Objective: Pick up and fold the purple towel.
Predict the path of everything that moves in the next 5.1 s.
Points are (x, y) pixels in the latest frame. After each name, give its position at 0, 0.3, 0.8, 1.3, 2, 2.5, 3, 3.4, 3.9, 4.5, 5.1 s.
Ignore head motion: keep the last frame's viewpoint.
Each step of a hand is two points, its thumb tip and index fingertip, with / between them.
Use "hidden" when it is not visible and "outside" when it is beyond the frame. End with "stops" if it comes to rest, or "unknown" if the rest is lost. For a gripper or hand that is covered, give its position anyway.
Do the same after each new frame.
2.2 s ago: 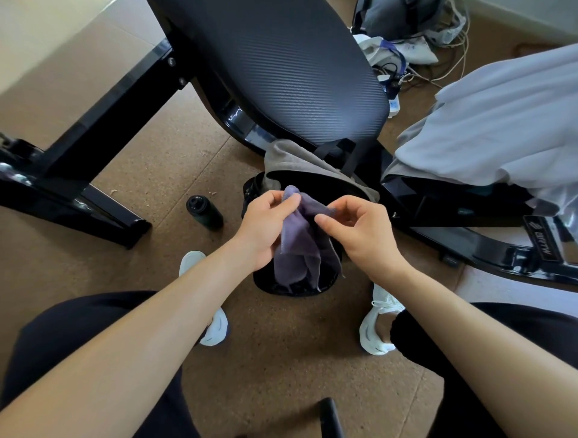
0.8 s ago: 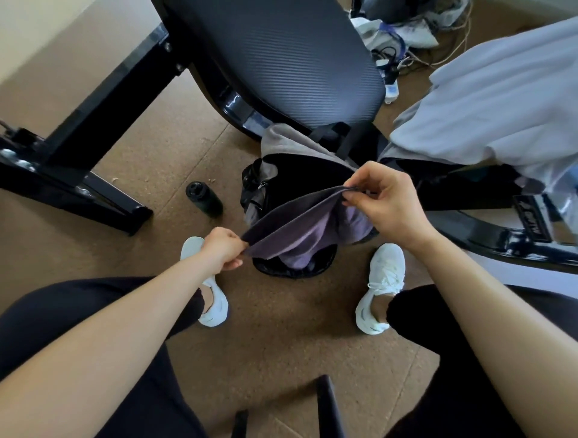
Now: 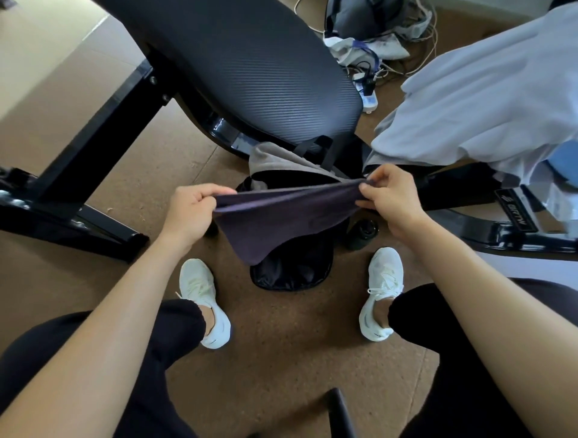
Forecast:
purple towel: (284, 217) (295, 220) (295, 207) (300, 219) (294, 232) (303, 224) (297, 224) (304, 228) (332, 200) (296, 210) (300, 216)
left hand: (209, 206)/(236, 194) (228, 204)/(242, 204) (229, 184)/(237, 190) (278, 199)/(277, 208) (297, 211)/(306, 211) (286, 235)/(289, 208) (295, 212)/(286, 207) (294, 241)/(298, 217) (283, 240)/(282, 229) (255, 195)/(256, 187) (290, 196)/(297, 203)
right hand: (364, 181)/(370, 180) (371, 177)/(376, 175) (377, 166)/(383, 166) (320, 189)/(326, 188) (306, 221)/(309, 212) (323, 205)/(327, 194) (306, 224)/(303, 199) (306, 194)/(299, 195) (395, 144)/(389, 152) (337, 177)/(337, 186) (284, 226)/(300, 210)

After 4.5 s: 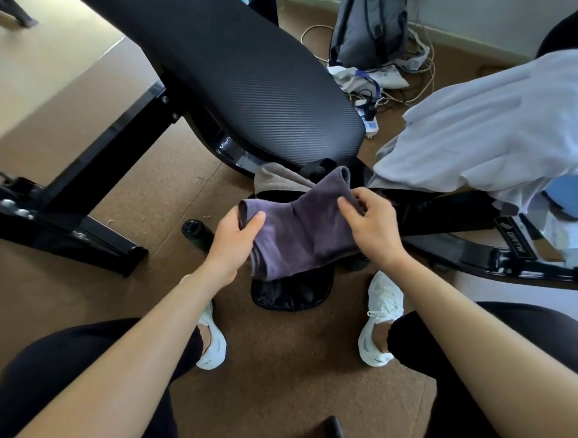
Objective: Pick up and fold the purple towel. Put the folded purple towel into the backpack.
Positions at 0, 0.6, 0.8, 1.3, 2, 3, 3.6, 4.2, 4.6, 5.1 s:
purple towel: (300, 230) (305, 237) (302, 240) (298, 221) (302, 226) (267, 261) (299, 226) hidden hidden hidden
left hand: (261, 214)/(262, 207) (296, 217)/(302, 224) (274, 211)/(283, 212) (292, 218)/(285, 211) (290, 251)/(286, 210) (275, 266)/(278, 246) (311, 236)/(292, 214) (309, 247)/(313, 219) (304, 235)/(296, 222) (304, 242)/(300, 232)
right hand: (341, 199)/(342, 208) (289, 246)/(305, 231) (306, 228)/(304, 218) (319, 219)/(324, 201) (302, 215)/(291, 214) (330, 222)/(323, 203) (347, 201)/(329, 181) (339, 198)/(328, 178) (337, 194)/(330, 171) (336, 206)/(329, 193)

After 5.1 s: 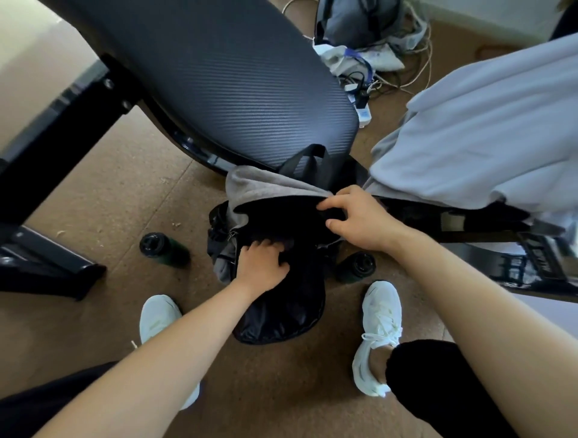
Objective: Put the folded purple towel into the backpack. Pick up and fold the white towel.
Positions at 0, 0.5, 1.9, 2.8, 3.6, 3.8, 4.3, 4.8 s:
white towel: (488, 135) (488, 135) (475, 119) (434, 117) (284, 241) (292, 275) (295, 232) (286, 237)
left hand: (287, 261)/(282, 247) (376, 213)/(375, 207) outside (469, 37)/(479, 58) (309, 289)/(312, 257) (301, 312)/(318, 292) (258, 299)/(251, 278) (244, 254)/(233, 267)
right hand: (324, 222)/(315, 205) (518, 198)/(534, 208) outside outside (339, 280)/(329, 216) (269, 325)/(255, 253) (308, 196)/(308, 206) (326, 222)/(333, 225)

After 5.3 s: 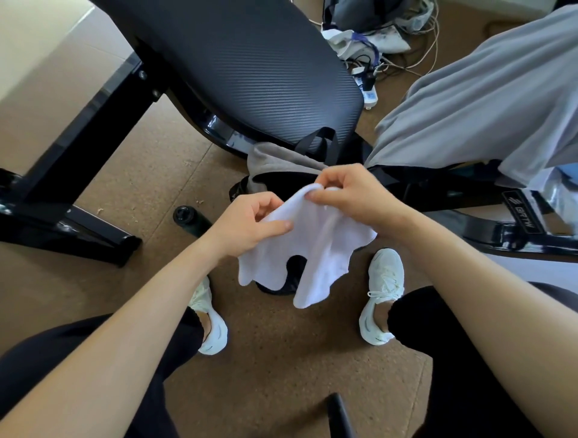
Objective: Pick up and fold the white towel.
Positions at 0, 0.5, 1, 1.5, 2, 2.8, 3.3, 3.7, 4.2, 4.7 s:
white towel: (307, 239) (305, 204) (297, 230) (299, 234) (294, 246) (289, 233) (269, 229) (260, 221) (249, 214) (257, 215)
left hand: (293, 223)/(287, 218) (275, 198)/(270, 196) (291, 211)/(293, 209) (296, 211)/(302, 214) (285, 204)/(296, 208) (287, 217)/(297, 207) (255, 190)/(267, 188) (245, 180)/(258, 169) (185, 163)/(196, 152) (171, 187)/(182, 176)
right hand: (307, 195)/(320, 201) (335, 197)/(333, 171) (314, 192)/(322, 192) (308, 205)/(303, 201) (305, 207)/(290, 205) (311, 213)/(299, 197) (285, 226)/(274, 207) (269, 228)/(261, 211) (313, 248)/(321, 242) (323, 204)/(335, 209)

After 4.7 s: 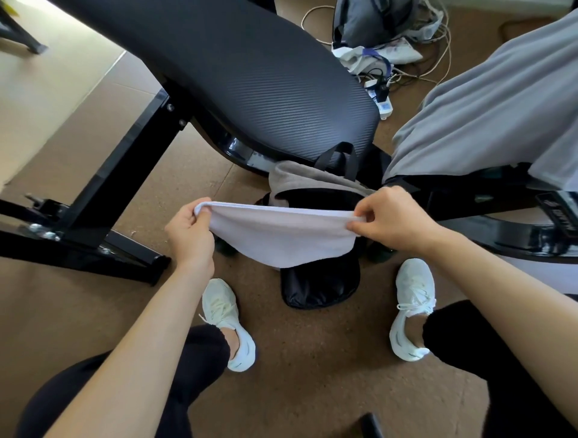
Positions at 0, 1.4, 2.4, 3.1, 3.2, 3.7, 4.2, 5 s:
white towel: (282, 231) (317, 227) (317, 246) (320, 249) (315, 241) (307, 235) (327, 230) (333, 198)
left hand: (200, 209)/(210, 198) (313, 225)/(316, 226) (312, 239)/(304, 215) (270, 246)/(286, 244) (268, 225)/(284, 224) (264, 209)/(281, 204) (301, 219)/(290, 177) (310, 248)/(306, 243)
right hand: (346, 218)/(358, 222) (324, 221)/(323, 216) (332, 230)/(321, 224) (338, 226)/(330, 224) (339, 216)/(334, 214) (344, 217)/(342, 214) (329, 204)/(326, 212) (380, 141)/(367, 142)

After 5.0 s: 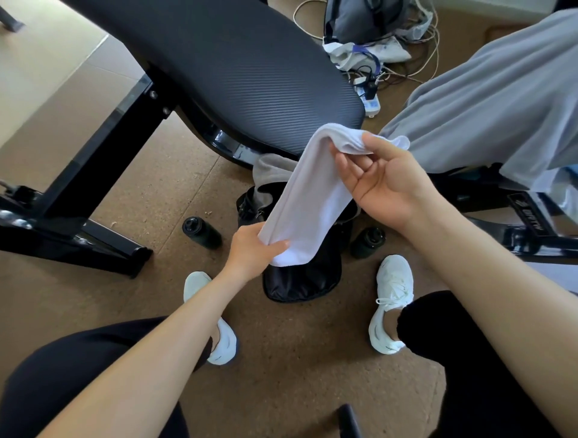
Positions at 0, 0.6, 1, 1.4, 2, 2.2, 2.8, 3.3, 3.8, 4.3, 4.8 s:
white towel: (312, 191) (295, 188) (292, 200) (288, 207) (290, 213) (288, 216) (292, 197) (292, 210) (294, 219) (313, 209) (295, 237)
left hand: (290, 241)/(285, 236) (241, 197)/(252, 191) (237, 198)/(243, 188) (223, 193)/(220, 193) (280, 196)/(275, 202) (283, 193)/(291, 200) (265, 196)/(287, 213) (290, 212)/(272, 200) (277, 223)/(265, 191) (296, 209)/(289, 185) (307, 248)/(306, 221)
right hand: (357, 136)/(345, 136) (371, 146)/(375, 156) (361, 169)/(357, 159) (350, 200)/(345, 165) (289, 222)/(287, 180) (277, 225)/(282, 187) (318, 194)/(314, 132) (318, 222)/(291, 186) (305, 208)/(299, 190) (318, 193)/(318, 177) (307, 215)/(301, 200)

